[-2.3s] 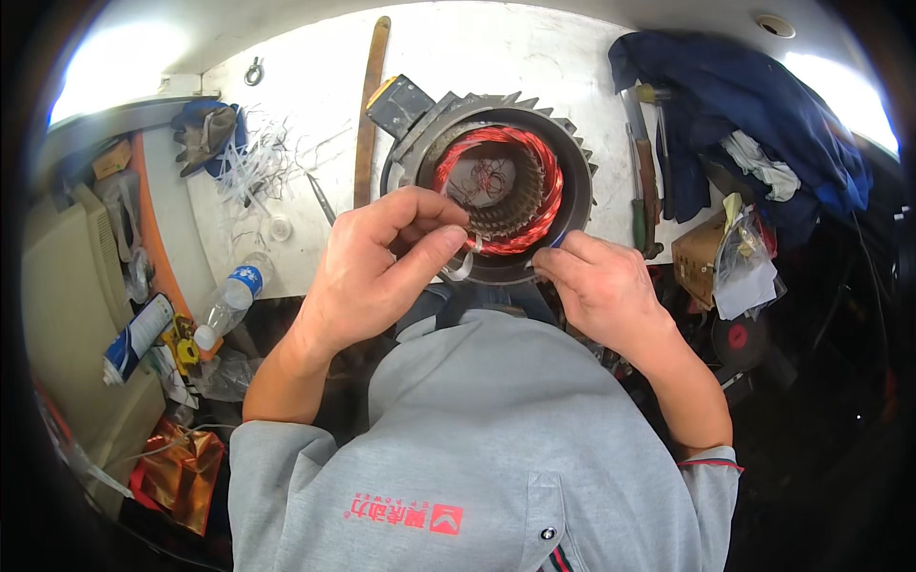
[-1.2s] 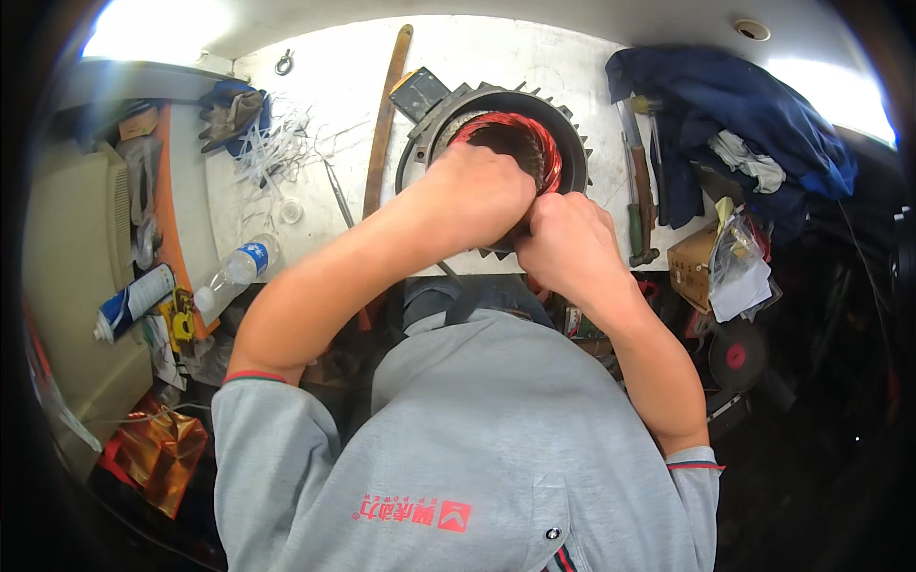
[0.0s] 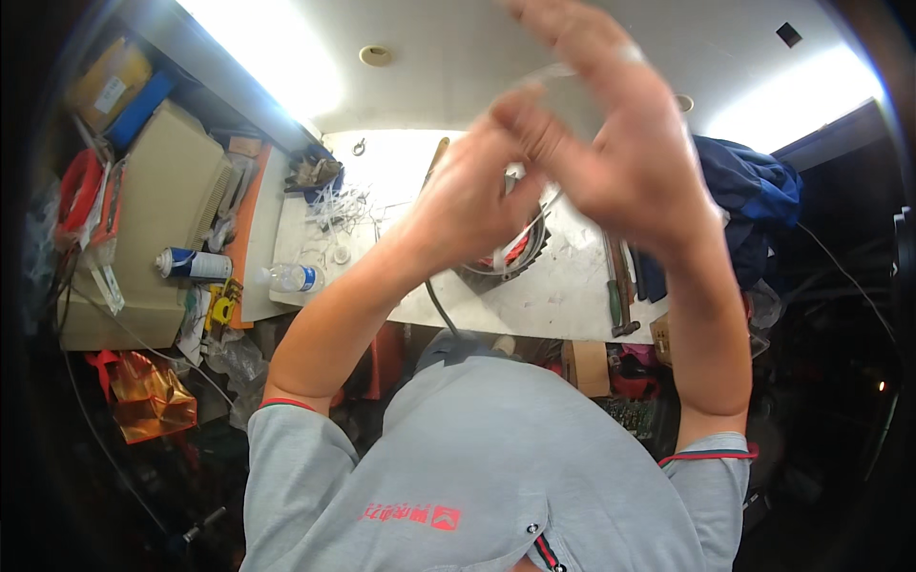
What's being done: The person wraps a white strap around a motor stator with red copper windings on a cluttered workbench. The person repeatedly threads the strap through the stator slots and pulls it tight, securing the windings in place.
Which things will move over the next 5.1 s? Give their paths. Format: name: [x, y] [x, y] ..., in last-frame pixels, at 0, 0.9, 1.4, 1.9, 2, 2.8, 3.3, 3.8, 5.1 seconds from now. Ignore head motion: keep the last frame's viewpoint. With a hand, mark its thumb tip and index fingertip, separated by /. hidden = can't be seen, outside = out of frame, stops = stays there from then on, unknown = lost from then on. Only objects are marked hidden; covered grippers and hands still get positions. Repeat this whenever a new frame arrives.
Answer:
white strap: [541, 214] [649, 172] [680, 331] [655, 314] [633, 307] [499, 245] [496, 275] [509, 281] [478, 293]
left hand: [536, 173]/[537, 161] [506, 233]/[502, 226] [485, 246]/[479, 238] [496, 230]/[491, 229] [498, 223]/[492, 225] [485, 253]/[479, 236] [497, 301]/[503, 290] [482, 262]/[495, 247] [489, 272]/[480, 270]
right hand: [501, 115]/[511, 3] [849, 165]/[854, 164] unknown

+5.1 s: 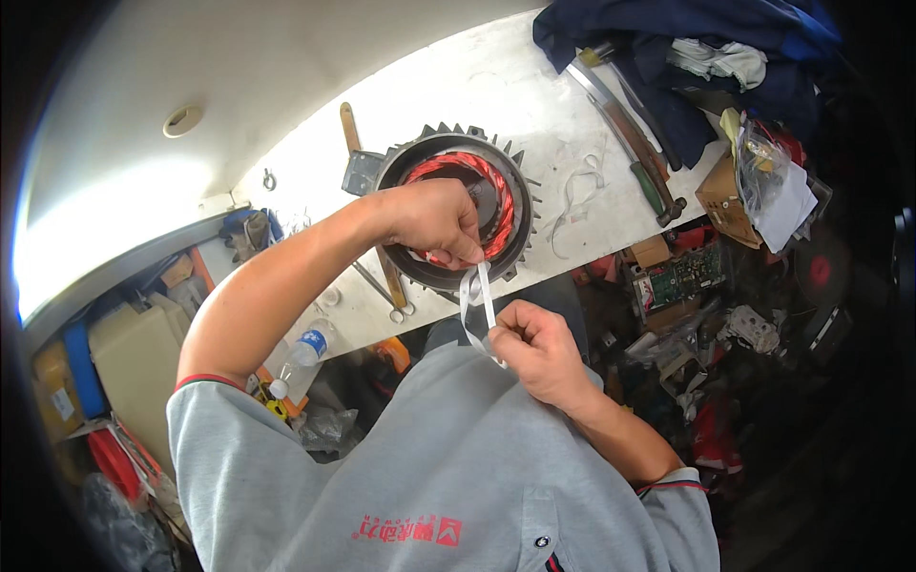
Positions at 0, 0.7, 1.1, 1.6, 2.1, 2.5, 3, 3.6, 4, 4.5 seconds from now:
white strap: [481, 300] [466, 287] [464, 287] [686, 218] [592, 238] [555, 216] [539, 212] [569, 208] [573, 160] [530, 192]
left hand: [481, 262]/[470, 260] [475, 258]/[462, 243] [471, 254]/[460, 242] [473, 252]/[461, 243] [472, 254]/[461, 247] [478, 269]/[471, 261] [479, 266]/[474, 259] [482, 259]/[474, 254] [482, 259]/[475, 248] [477, 305]/[471, 292]
right hand: [494, 332]/[501, 344] [502, 312]/[506, 300] [471, 300]/[480, 303] [833, 204]/[827, 215] [668, 233]/[666, 225] [559, 117]/[573, 158] [539, 128]/[567, 166] [612, 128]/[589, 139] [661, 136]/[678, 129] [566, 218]/[562, 209]

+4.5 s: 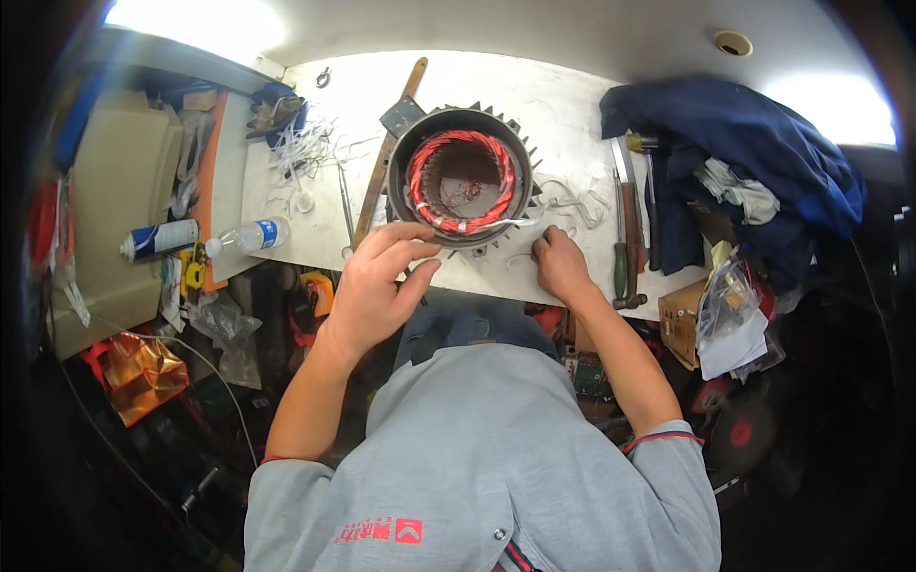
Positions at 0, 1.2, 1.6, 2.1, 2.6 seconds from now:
white strap: [522, 220] [507, 273] [493, 265] [442, 221] hidden
thin wire lacing needle: [521, 256] [464, 209] [462, 207] hidden hidden
left hand: [432, 264]/[434, 249] [474, 298]/[480, 285] [470, 301]/[478, 287] [422, 210]/[442, 180] [488, 212]/[482, 208]
right hand: [540, 258]/[541, 250] [525, 227]/[536, 226] [537, 233]/[532, 221] [526, 249]/[527, 244] [515, 234]/[516, 225]

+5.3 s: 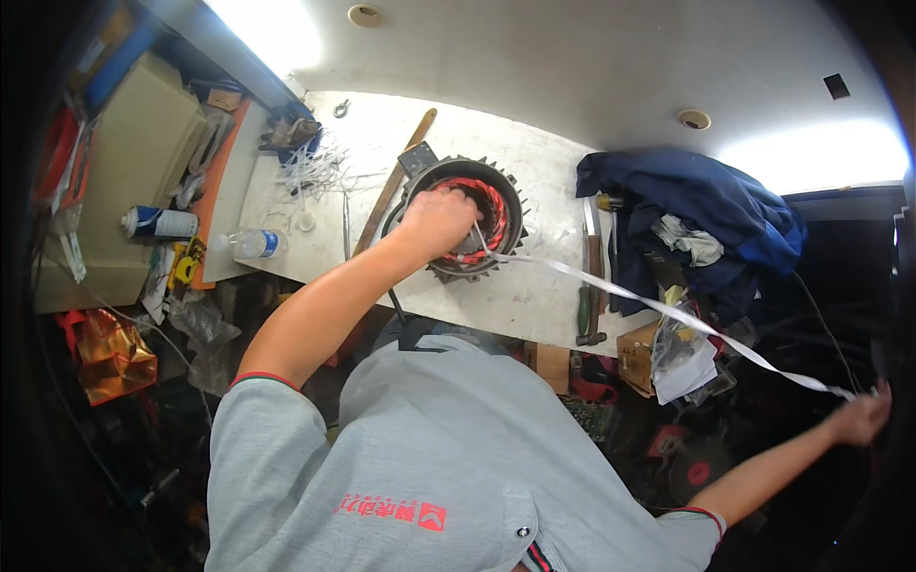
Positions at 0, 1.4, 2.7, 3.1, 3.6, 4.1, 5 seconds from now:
white strap: [651, 303] [483, 263] [485, 264] [485, 244] [491, 259] [497, 273] [479, 280]
left hand: [468, 218]/[460, 214] [490, 281]/[495, 270] [492, 304]/[495, 290] [479, 254]/[479, 241] [468, 257]/[463, 250] [476, 267]/[474, 264] [478, 262]/[469, 255]

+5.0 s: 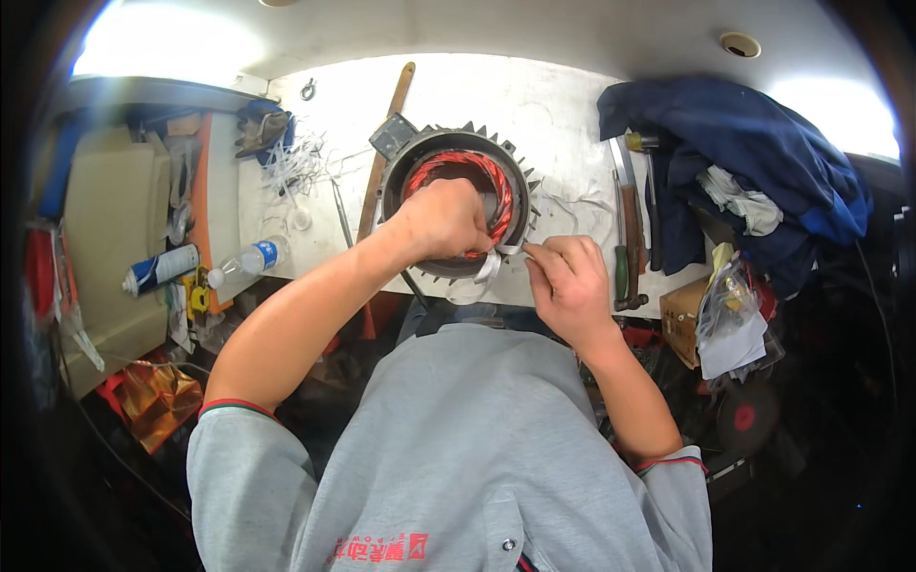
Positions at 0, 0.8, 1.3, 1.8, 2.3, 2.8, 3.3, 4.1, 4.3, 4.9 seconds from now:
white strap: [487, 269] [566, 225] [589, 197] [538, 199] [535, 227] [530, 186] [535, 235] [514, 368] [517, 429] [420, 385]
left hand: [484, 245]/[473, 236] [482, 249]/[471, 250] [478, 259]/[475, 254] [477, 256]/[480, 255] [479, 261]/[479, 260] [419, 232]/[395, 200] [422, 185]/[427, 149] [447, 336]/[450, 315] [418, 410]/[416, 394] [179, 400]/[178, 383]
right hand: [536, 263]/[534, 248] [617, 163]/[623, 184] [656, 122]/[653, 124] [548, 147]/[551, 189] [504, 130]/[536, 162] [542, 138]/[531, 169] [562, 220]/[543, 238] [574, 375]/[588, 365] [612, 430]/[619, 414] [676, 358]/[678, 357]

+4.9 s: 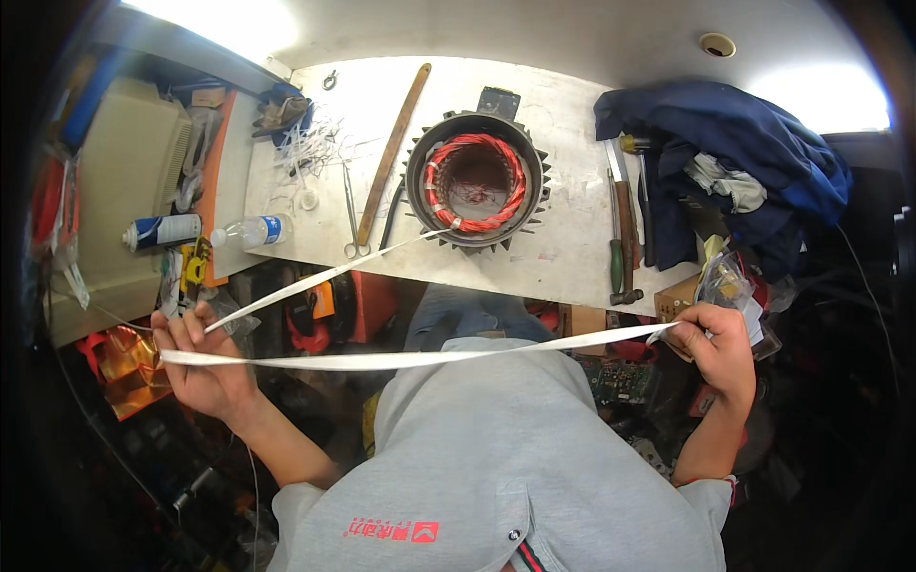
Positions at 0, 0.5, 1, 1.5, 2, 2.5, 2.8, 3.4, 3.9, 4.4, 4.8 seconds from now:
white strap: [415, 357] [470, 301] [417, 249] [413, 242] [405, 222] [395, 232] [395, 232] [395, 232] [395, 232] [395, 232] [397, 209]
thin wire lacing needle: hidden hidden [464, 257] [473, 292] hidden hidden hidden hidden hidden [487, 265] [517, 244]
left hand: [158, 338]/[162, 315] [300, 308]/[307, 288] [449, 270]/[471, 274] [434, 263]/[450, 272] [447, 289]/[454, 267] [454, 283]/[475, 258] [458, 288]/[480, 262] [459, 280]/[480, 258] [470, 282]/[489, 259] [470, 289]/[485, 266] [458, 277]/[485, 230]
right hand: [677, 328]/[678, 328] [753, 291]/[740, 286] [482, 339]/[475, 321] [499, 290]/[503, 282] [570, 231]/[573, 228] [505, 244]/[518, 247] [514, 251]/[515, 257] [505, 249]/[522, 255] [526, 242]/[537, 251] [512, 236]/[520, 242] [567, 230]/[555, 225]

